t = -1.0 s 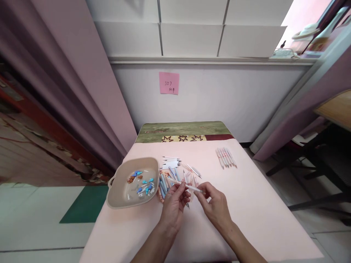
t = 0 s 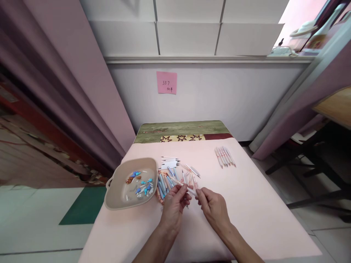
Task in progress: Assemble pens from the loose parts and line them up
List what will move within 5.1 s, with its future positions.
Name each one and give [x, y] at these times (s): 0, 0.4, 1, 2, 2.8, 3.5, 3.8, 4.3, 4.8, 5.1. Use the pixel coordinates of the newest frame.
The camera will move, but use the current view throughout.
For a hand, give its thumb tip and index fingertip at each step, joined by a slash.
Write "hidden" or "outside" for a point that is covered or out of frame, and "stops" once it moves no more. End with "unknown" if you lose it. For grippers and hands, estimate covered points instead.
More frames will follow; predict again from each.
white and pink pen: [185, 187] [186, 187] [189, 197] [217, 158] stops
left hand: [188, 186]/[187, 188] [188, 186]/[186, 188] [190, 189]/[187, 190] [174, 217]/[173, 216] [159, 214]/[160, 213] [161, 215]/[162, 214] [177, 210]/[178, 206] [197, 219]/[197, 221] [184, 217]/[186, 218] [188, 221]/[189, 223]
right hand: [198, 192]/[198, 202] [194, 195]/[198, 198] [195, 199]/[196, 203] [216, 166]/[218, 166] [192, 174]/[189, 175] [193, 174]/[191, 175] [206, 173]/[202, 173] [200, 202]/[196, 202] [201, 185]/[199, 182] [202, 185]/[202, 186]

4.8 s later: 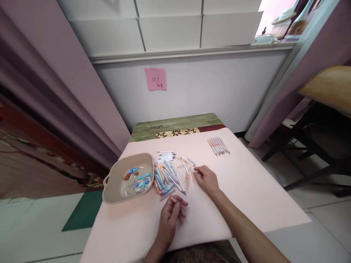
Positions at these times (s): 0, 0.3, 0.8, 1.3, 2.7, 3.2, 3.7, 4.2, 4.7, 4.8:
left hand: [180, 203]/[183, 204] [184, 206]/[186, 208] [184, 207]/[185, 210] [182, 205]/[184, 205] [178, 210]/[180, 212] [165, 213]/[168, 212] [169, 206]/[172, 206] [169, 207]/[171, 208] [170, 202]/[174, 200] [170, 200]/[173, 198]
right hand: [197, 173]/[194, 171] [197, 174]/[197, 174] [161, 168]/[161, 166] [199, 172]/[199, 173] [152, 172]/[153, 172] [185, 190]/[184, 193] [180, 186]/[179, 188] [182, 183]/[180, 185] [168, 162]/[166, 166] [189, 163]/[188, 166]

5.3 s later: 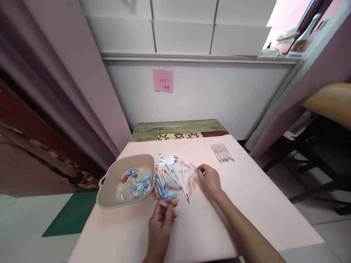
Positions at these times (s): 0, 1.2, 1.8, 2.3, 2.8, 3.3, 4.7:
translucent pink pen barrel: hidden [175, 184] [175, 170] [174, 172] [173, 178] [172, 181] [176, 182]
white ink refill: [190, 166] [205, 180] [196, 180] [189, 182] [179, 185] [179, 185] [185, 184]
pale grey pen grip section: hidden [192, 168] [192, 168] [192, 168] [192, 168] [193, 169] [204, 187]
left hand: [173, 206]/[172, 203] [179, 187]/[182, 186] [180, 172]/[180, 170] [180, 173]/[181, 173] [177, 180]/[177, 179] [175, 184]/[175, 180] [180, 184]/[180, 181]
right hand: [200, 172]/[198, 174] [212, 189]/[214, 196] [206, 190]/[203, 189] [202, 191]/[199, 191] [204, 179]/[203, 180] [193, 172]/[191, 172] [201, 188]/[202, 185]

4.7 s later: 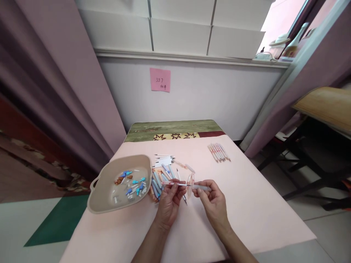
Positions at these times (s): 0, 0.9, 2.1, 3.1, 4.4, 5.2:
pale grey pen grip section: [203, 188] [199, 189] [196, 192] [193, 192] [191, 194] [191, 196]
left hand: [178, 185]/[177, 181] [179, 184]/[179, 183] [183, 187]/[184, 186] [183, 189]/[184, 186] [183, 188]/[183, 187] [186, 190]/[187, 191]
right hand: [199, 188]/[200, 185] [196, 190]/[197, 187] [195, 194]/[193, 190] [193, 194]/[193, 196] [194, 197]/[194, 200] [191, 198]/[191, 204]

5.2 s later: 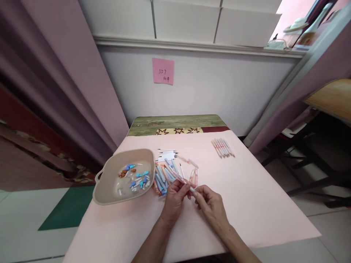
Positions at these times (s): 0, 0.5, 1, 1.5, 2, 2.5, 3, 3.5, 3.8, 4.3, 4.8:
translucent pink pen barrel: [179, 178] [179, 180] [178, 177] [202, 178] [215, 147] [213, 150] stops
left hand: [189, 185]/[190, 185] [189, 184]/[186, 180] [186, 181]/[185, 178] [187, 183]/[184, 176] [192, 190]/[194, 186] [187, 187]/[188, 181] [175, 185]/[173, 182] [179, 185]/[176, 181] [188, 184]/[190, 182] [184, 163]/[184, 162] [187, 155]/[187, 155]
right hand: [194, 192]/[194, 199] [205, 183]/[193, 191] [194, 192]/[193, 192] [207, 178]/[208, 180] [219, 153]/[219, 155] [211, 154]/[212, 157] [198, 159]/[197, 162] [187, 171]/[186, 172] [201, 159]/[198, 160] [187, 158]/[186, 158] [188, 157]/[187, 157]

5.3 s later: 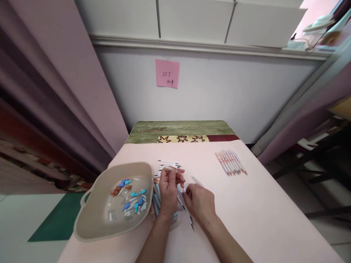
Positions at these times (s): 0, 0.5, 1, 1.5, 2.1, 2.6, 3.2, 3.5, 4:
translucent pink pen barrel: [172, 169] [173, 169] [177, 177] [179, 181] [175, 177] stops
white ink refill: hidden [184, 186] [207, 173] [205, 179] [183, 177] [182, 179] [181, 178] [183, 179] [184, 181]
left hand: [175, 170]/[176, 173] [179, 172]/[179, 169] [183, 178]/[182, 177] [185, 178]/[184, 180] [175, 177]/[177, 176] stops
right hand: [187, 192]/[188, 195] [188, 190]/[188, 193] [208, 174]/[210, 167] [200, 182]/[201, 178] [218, 172]/[214, 170] [202, 183]/[203, 185] [206, 184]/[205, 184] [203, 185]/[202, 185] [201, 186]/[200, 183]

